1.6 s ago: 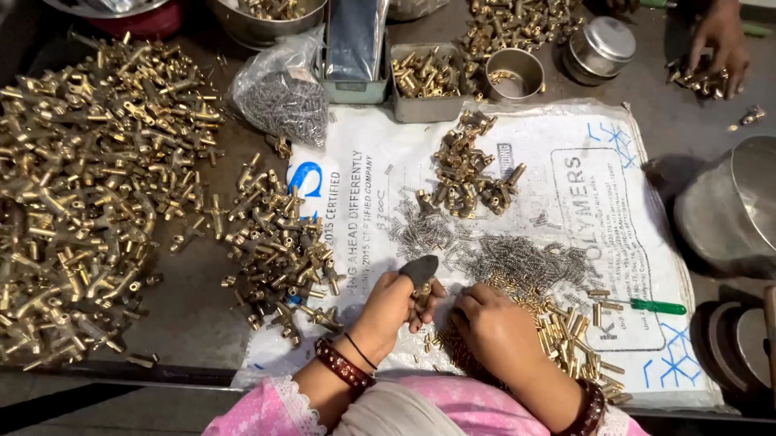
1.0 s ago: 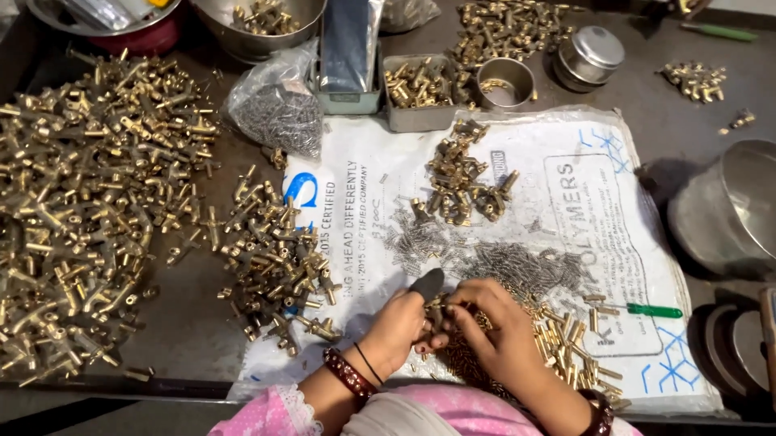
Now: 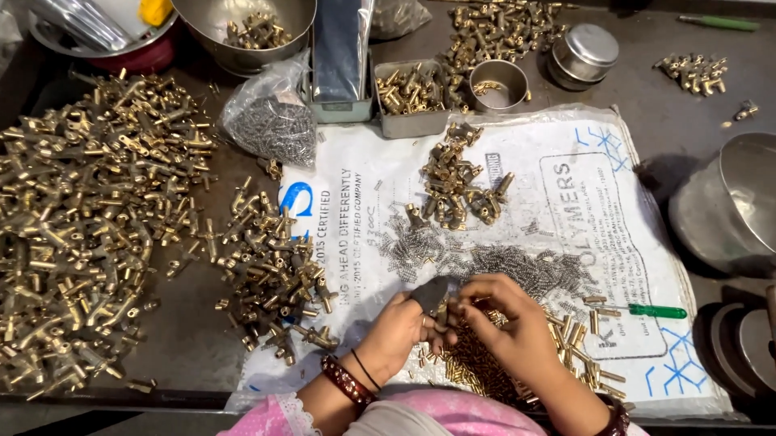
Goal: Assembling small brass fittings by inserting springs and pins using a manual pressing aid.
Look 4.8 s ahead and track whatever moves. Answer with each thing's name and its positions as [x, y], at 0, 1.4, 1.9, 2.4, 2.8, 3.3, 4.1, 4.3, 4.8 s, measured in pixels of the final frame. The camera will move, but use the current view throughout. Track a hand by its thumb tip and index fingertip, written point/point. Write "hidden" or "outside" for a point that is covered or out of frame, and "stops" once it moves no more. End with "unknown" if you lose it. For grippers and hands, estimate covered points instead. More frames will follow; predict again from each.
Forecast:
brass fitting: [439, 311] hidden [413, 296] [428, 324] [425, 305] [408, 288] [426, 283] [406, 282] [438, 306]
left hand: [434, 287]/[455, 307] [419, 275]/[432, 294] [411, 267]/[428, 301] [422, 305]/[436, 316] [425, 273]/[437, 305] [402, 269]/[422, 271] [435, 300]/[440, 286] [407, 286]/[421, 272] [433, 319]/[449, 299]
right hand: [466, 312]/[464, 296] [464, 327]/[459, 315] [459, 327]/[469, 317] [445, 321]/[444, 309] [443, 322]/[449, 315] [496, 298]/[488, 289] [458, 270]/[457, 250] [440, 288]/[442, 280] [451, 304]/[448, 290]

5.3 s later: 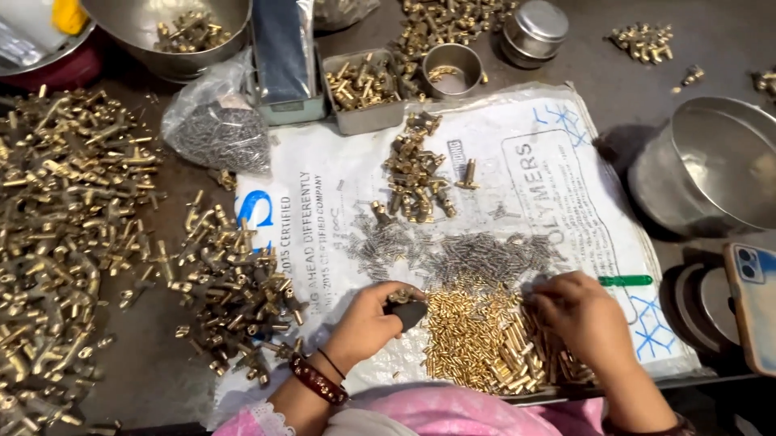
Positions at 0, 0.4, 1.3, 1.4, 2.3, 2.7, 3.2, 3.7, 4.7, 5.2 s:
brass fitting: [401, 296] [424, 323] [419, 316] [417, 316] [391, 305] [392, 312] [394, 322] hidden hidden hidden
brass fitting: hidden hidden [494, 236] [494, 236] [494, 236] [494, 236] [494, 236] [469, 242] [435, 287] [415, 313]
left hand: [402, 324]/[425, 297] [425, 340]/[443, 321] [416, 336]/[428, 327] [424, 338]/[436, 319] [390, 274]/[406, 306] [386, 291]/[402, 304] [399, 290]/[411, 307] [404, 321]/[416, 295] [399, 354]/[394, 339] [416, 333]/[410, 312]
right hand: [542, 296]/[545, 285] [516, 300]/[523, 287] [439, 304]/[433, 303] [434, 308]/[428, 303] [428, 313]/[430, 303] [405, 310]/[404, 298] [412, 315]/[415, 303] [480, 254]/[479, 241] [451, 305]/[442, 293] [442, 316]/[435, 305]

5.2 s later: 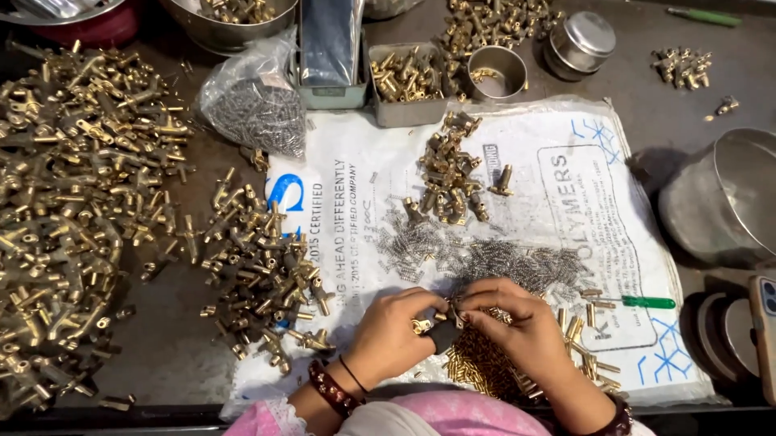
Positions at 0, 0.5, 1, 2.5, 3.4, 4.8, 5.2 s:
brass fitting: [446, 312] [423, 300] [437, 320] [415, 309] [424, 319] [414, 285] [425, 282]
left hand: [447, 333]/[442, 311] [441, 315]/[437, 301] [435, 344]/[450, 326] [412, 274]/[439, 283] [432, 299]/[448, 307] [436, 298]/[440, 278] [428, 303]/[433, 279]
right hand: [471, 319]/[465, 307] [587, 308]/[589, 292] [549, 287]/[534, 266] [455, 308]/[457, 298] [439, 324]/[446, 314] [475, 229]/[464, 213] [466, 267]/[456, 247]

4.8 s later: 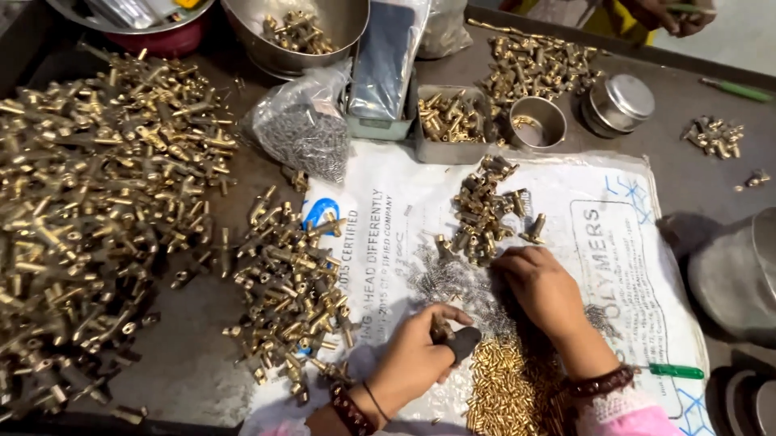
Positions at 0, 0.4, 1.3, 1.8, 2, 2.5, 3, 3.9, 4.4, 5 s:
brass fitting: [441, 329] [451, 327] [451, 337] [467, 357] [470, 361] [464, 350] [434, 327] [442, 351] [447, 349] hidden
left hand: [464, 347]/[468, 325] [453, 349]/[460, 325] [462, 356]/[473, 340] [475, 380]/[478, 362] [475, 383]/[478, 366] [471, 375]/[463, 382] [436, 299]/[448, 331] [445, 323]/[454, 348] [438, 330]/[457, 337] [445, 326]/[441, 351]
right hand: [506, 278]/[495, 260] [498, 319]/[489, 296] [581, 364]/[590, 350] [493, 357]/[486, 352] [496, 348]/[490, 343] [482, 366]/[479, 351] [438, 425]/[430, 410] [463, 357]/[466, 346] [462, 348]/[464, 336] [530, 235]/[537, 220]

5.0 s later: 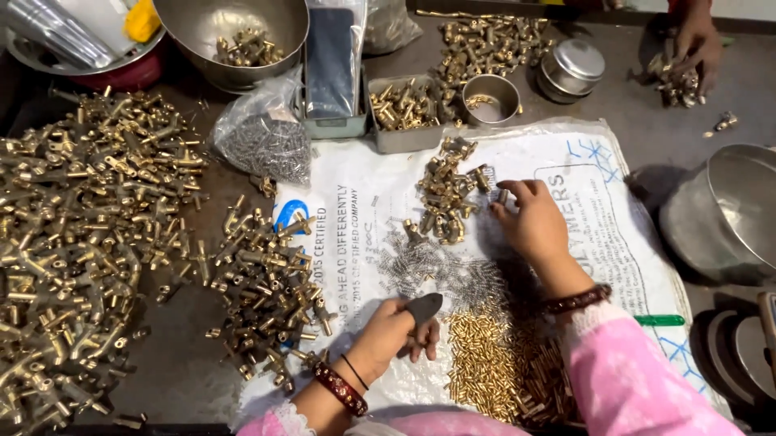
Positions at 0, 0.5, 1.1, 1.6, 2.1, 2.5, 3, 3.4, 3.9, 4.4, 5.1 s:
brass fitting: [504, 197] [431, 282] [441, 303] [429, 314] [434, 317] [443, 334] [447, 335] [442, 338] [422, 332] [425, 333] [424, 342]
left hand: [424, 309]/[422, 333] [421, 318]/[433, 293] [435, 324]/[440, 290] [435, 337]/[445, 289] [441, 336]/[451, 320] [437, 358]/[466, 344] [444, 356]/[461, 345] [439, 360]/[458, 348] [428, 306]/[436, 336] [427, 309]/[437, 332] [421, 319]/[435, 329]
right hand: [495, 209]/[499, 193] [491, 247]/[483, 226] [467, 297]/[461, 286] [448, 316]/[447, 310] [555, 350]/[560, 332] [543, 351]/[546, 331] [473, 325]/[472, 317] [458, 332]/[465, 325] [473, 321]/[471, 310] [451, 339]/[453, 325] [438, 338]/[439, 326]

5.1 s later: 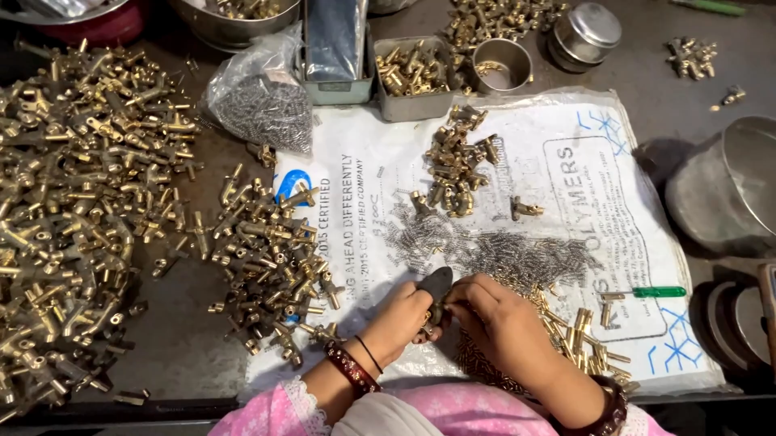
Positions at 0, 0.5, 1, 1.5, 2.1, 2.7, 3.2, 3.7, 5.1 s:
brass fitting: [525, 210] [525, 210] [525, 210] [530, 211] [432, 270] [449, 301] [445, 311] [445, 317] [456, 304]
left hand: [432, 292]/[446, 303] [430, 299]/[447, 308] [428, 290]/[443, 299] [438, 296]/[454, 305] [433, 293]/[447, 269] [446, 323]/[456, 295] [458, 323]/[469, 298] [464, 333]/[469, 309] [448, 330]/[461, 308]
right hand: [455, 311]/[456, 299] [453, 311]/[452, 303] [448, 303]/[450, 291] [517, 219]/[520, 205] [503, 219]/[496, 208] [490, 300]/[480, 274] [472, 306]/[471, 298] [475, 320]/[475, 306] [489, 291]/[479, 280]

